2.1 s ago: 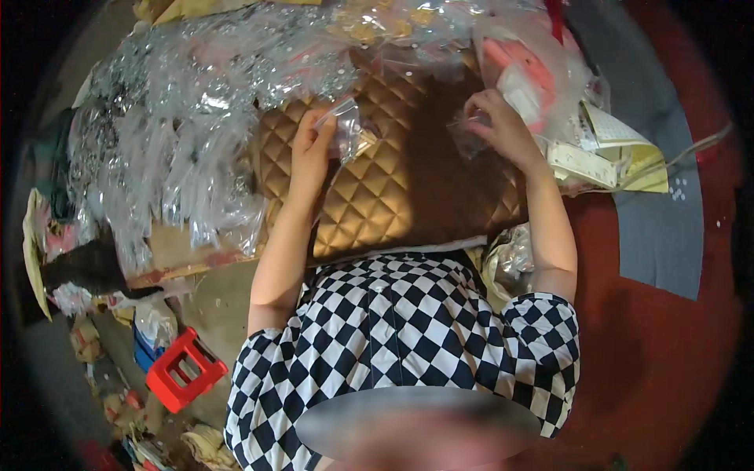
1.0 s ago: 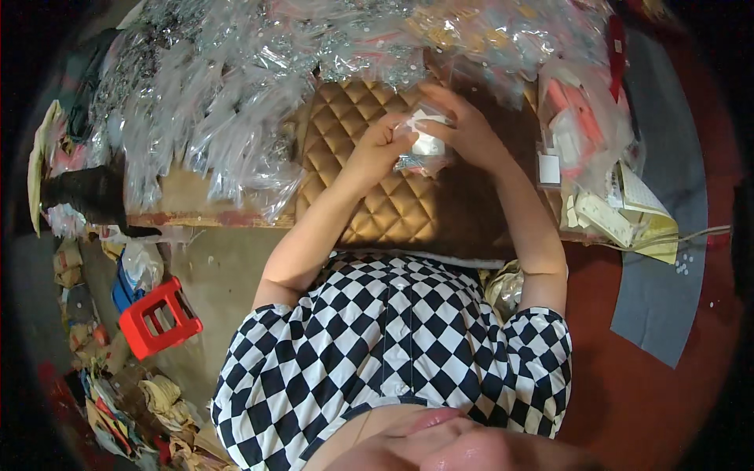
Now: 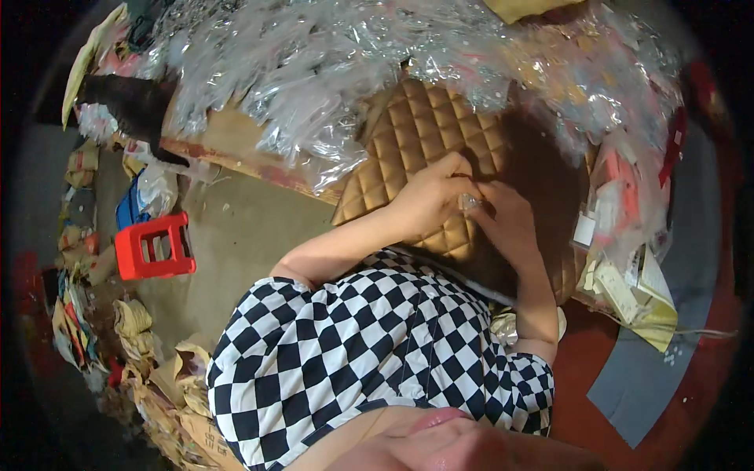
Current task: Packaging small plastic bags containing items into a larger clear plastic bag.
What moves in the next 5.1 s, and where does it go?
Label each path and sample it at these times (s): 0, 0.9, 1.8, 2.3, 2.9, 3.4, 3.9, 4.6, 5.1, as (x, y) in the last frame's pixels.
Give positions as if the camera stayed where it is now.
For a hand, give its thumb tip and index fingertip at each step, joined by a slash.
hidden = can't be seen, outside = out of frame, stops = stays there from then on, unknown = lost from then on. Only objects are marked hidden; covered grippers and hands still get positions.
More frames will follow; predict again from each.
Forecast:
small bags of metal and tan parts: (469, 203) (542, 202) (490, 175) hidden hidden hidden hidden hidden hidden
small bag with white pad: (508, 179) (539, 203) hidden hidden hidden hidden hidden hidden hidden
larger clear zip bag of hardware: hidden (403, 70) (481, 182) (475, 188) (486, 190) (500, 201) hidden hidden hidden
small bag of metal parts: hidden hidden hidden hidden hidden hidden hidden (447, 108) (489, 141)
left hand: (458, 199)/(475, 191) (372, 50)/(402, 35) (450, 188)/(469, 185) (454, 196)/(457, 184) (479, 173)/(486, 160) (476, 148)/(487, 132) (423, 65)/(429, 54) (431, 81)/(432, 77) (470, 130)/(489, 127)
right hand: (475, 207)/(478, 184) (535, 206)/(541, 199) (506, 196)/(508, 182) (508, 203)/(513, 193) (513, 196)/(524, 188) (523, 227)/(520, 210) (578, 330)/(582, 324) (521, 119)/(518, 109) (543, 114)/(550, 109)

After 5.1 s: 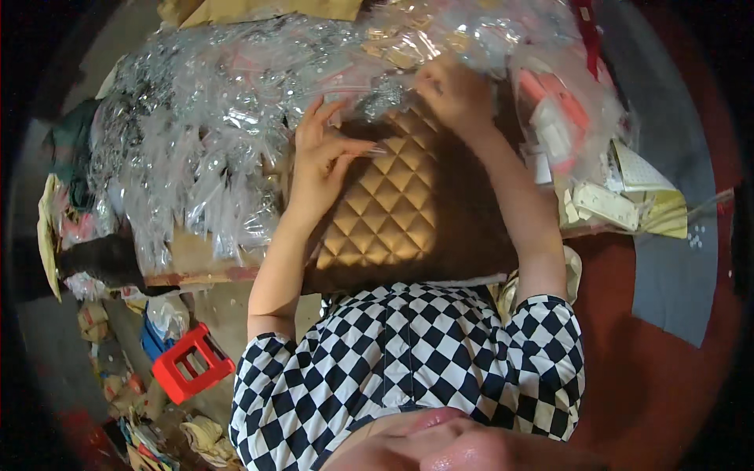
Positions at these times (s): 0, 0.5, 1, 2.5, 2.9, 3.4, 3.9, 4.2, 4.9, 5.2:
small bag of metal parts: (372, 151) (381, 156) (436, 167) hidden hidden hidden hidden hidden hidden hidden
small bag with white pad: (542, 168) (510, 178) (424, 169) hidden hidden hidden hidden hidden hidden hidden
larger clear zip bag of hardware: hidden hidden hidden (358, 183) (372, 189) (363, 191) (382, 191) (367, 185) hidden hidden
left hand: (352, 152)/(363, 140) (373, 158)/(370, 135) (342, 179)/(334, 168) (339, 194)/(354, 185) (360, 210)/(379, 203) (329, 192)/(340, 180) (385, 179)/(384, 168) (342, 172)/(340, 163) (388, 81)/(390, 71) (357, 62)/(359, 64)
right hand: (411, 89)/(417, 78) (507, 188)/(508, 173) (440, 172)/(436, 154) (371, 156)/(372, 149) (387, 187)/(381, 181) (409, 185)/(400, 181) (405, 169)/(406, 158) (404, 178)/(405, 164) (566, 258)/(567, 253) (505, 161)/(502, 142)

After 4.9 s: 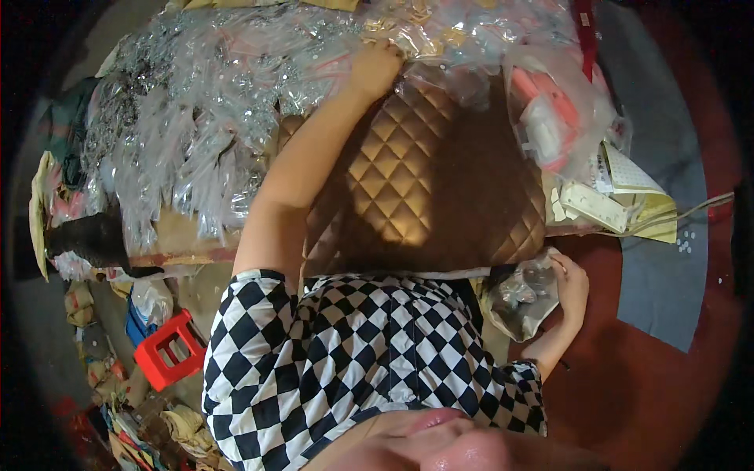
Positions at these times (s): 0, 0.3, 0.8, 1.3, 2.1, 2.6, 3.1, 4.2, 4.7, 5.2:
small bag of metal parts: hidden (374, 82) (354, 114) (374, 130) (392, 151) (401, 184) (378, 174) (464, 144) (478, 123) hidden
small bag with white pad: hidden hidden hidden hidden (523, 152) (409, 177) hidden (462, 142) (477, 120) hidden
larger clear zip bag of hardware: hidden hidden hidden hidden hidden hidden hidden (287, 192) (374, 139) (383, 173)
left hand: (397, 68)/(400, 58) (369, 45)/(370, 48) (344, 114)/(349, 114) (356, 134)/(359, 130) (385, 137)/(383, 114) (389, 155)/(401, 153) (379, 164)/(392, 151) (263, 182)/(259, 162) (362, 126)/(363, 118) (368, 202)/(393, 191)
right hand: (557, 261)/(558, 256) (508, 159)/(506, 141) (447, 44)/(443, 41) (441, 29)/(442, 25) (515, 173)/(517, 162) (394, 159)/(387, 124) (392, 193)/(388, 173) (471, 151)/(472, 145) (478, 133)/(479, 121) (403, 184)/(400, 179)

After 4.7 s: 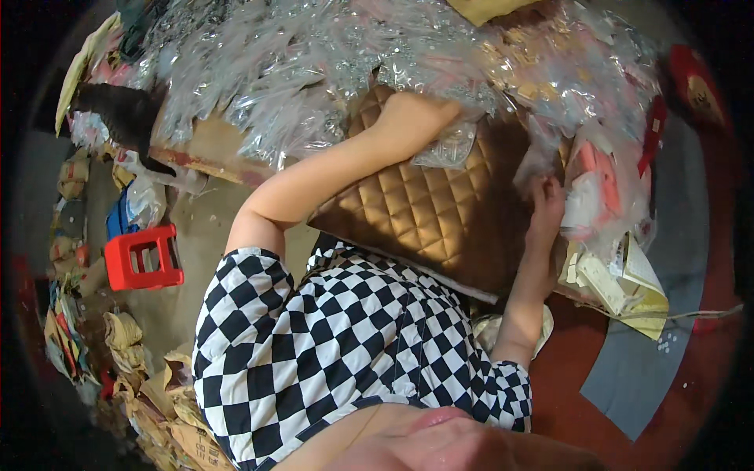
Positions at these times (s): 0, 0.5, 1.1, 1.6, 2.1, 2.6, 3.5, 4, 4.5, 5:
larger clear zip bag of hardware: (448, 141) (448, 174) (448, 165) (458, 169) (457, 174) hidden hidden hidden hidden hidden
small bag of metal parts: hidden hidden hidden hidden hidden hidden (500, 103) (486, 126) (472, 142) (462, 191)
left hand: (443, 125)/(447, 118) (426, 194)/(454, 194) (424, 168)/(434, 161) (460, 162)/(466, 148) (452, 151)/(461, 143) (471, 174)/(480, 164) (470, 96)/(480, 83) (490, 120)/(488, 117) (461, 135)/(475, 131) (460, 176)/(471, 175)
right hand: (533, 177)/(537, 167) (459, 192)/(458, 187) (482, 174)/(481, 167) (485, 158)/(491, 154) (467, 188)/(468, 165) (551, 265)/(567, 248) (523, 138)/(530, 128) (526, 86)/(530, 86) (532, 156)/(536, 147) (519, 189)/(524, 187)

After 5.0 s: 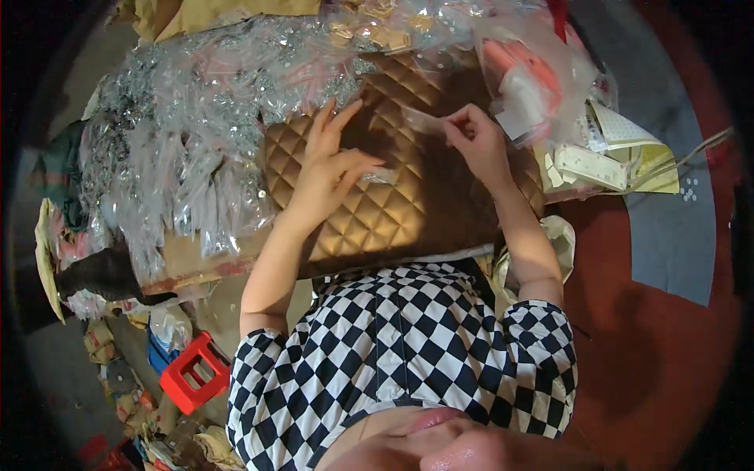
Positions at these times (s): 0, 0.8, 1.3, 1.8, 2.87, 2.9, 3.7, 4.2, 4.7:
small bag of metal parts: (377, 175) (347, 146) (350, 166) (376, 169) (416, 137) (427, 133) (433, 158) (433, 153) hidden
nearly empty small clear bag: (424, 121) (418, 100) stops
small bag with white pad: hidden (492, 128) (467, 140) (381, 162) (414, 135) (426, 131) (433, 157) (432, 152) hidden
larger clear zip bag of hardware: hidden hidden hidden hidden hidden hidden (318, 169) (316, 177) (337, 171)
left hand: (367, 163)/(375, 156) (334, 148)/(336, 138) (342, 153)/(346, 151) (367, 156)/(367, 147) (281, 230)/(278, 203) (267, 232)/(263, 208) (280, 168)/(279, 159) (293, 156)/(292, 151) (330, 194)/(347, 183)
right hand: (440, 133)/(443, 128) (485, 148)/(490, 132) (473, 149)/(474, 128) (390, 147)/(385, 127) (419, 145)/(417, 137) (433, 138)/(431, 130) (436, 166)/(439, 148) (435, 157)/(435, 138) (361, 184)/(350, 167)

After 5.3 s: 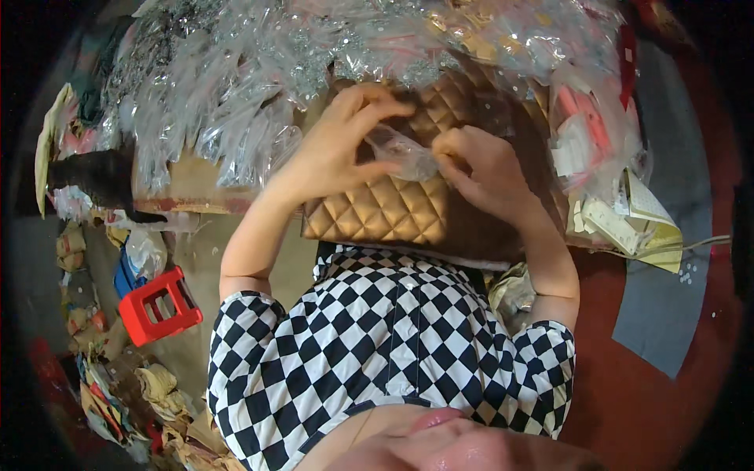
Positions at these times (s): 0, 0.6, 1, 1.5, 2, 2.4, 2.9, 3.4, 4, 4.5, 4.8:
nearly empty small clear bag: (492, 114) (492, 114) (492, 114) (492, 114) (459, 126) hidden hidden hidden hidden hidden hidden
larger clear zip bag of hardware: (402, 154) (414, 163) (439, 178) hidden hidden hidden hidden hidden hidden hidden hidden
small bag of metal parts: hidden hidden hidden hidden (402, 92) (453, 129) (446, 122) (495, 165) (472, 156) (506, 158) (505, 150)
small bag of tan pieces: hidden hidden hidden hidden hidden (497, 56) (497, 159) (496, 169) (473, 161) (507, 161) (505, 153)
small bag with white pad: hidden hidden hidden hidden hidden hidden hidden (550, 157) (472, 150) (509, 154) (507, 147)
larger clear zip bag of hardware: hidden hidden hidden hidden hidden hidden hidden hidden (254, 149) (272, 114) (401, 134)
left hand: (391, 158)/(404, 120) (391, 148)/(396, 138) (441, 142)/(448, 129) (426, 63)/(434, 55) (392, 79)/(399, 84) (449, 128)/(453, 118) (441, 122)/(438, 106) (490, 161)/(494, 147) (433, 162)/(436, 135) (264, 109)/(269, 86) (344, 106)/(354, 97)
right hand: (450, 160)/(448, 153) (441, 166)/(447, 158) (487, 199)/(479, 176) (565, 251)/(566, 239) (471, 87)/(465, 75) (505, 64)/(507, 56) (552, 175)/(558, 166) (566, 168)/(569, 160) (479, 164)/(479, 148) (506, 168)/(517, 149) (505, 165)/(514, 146)

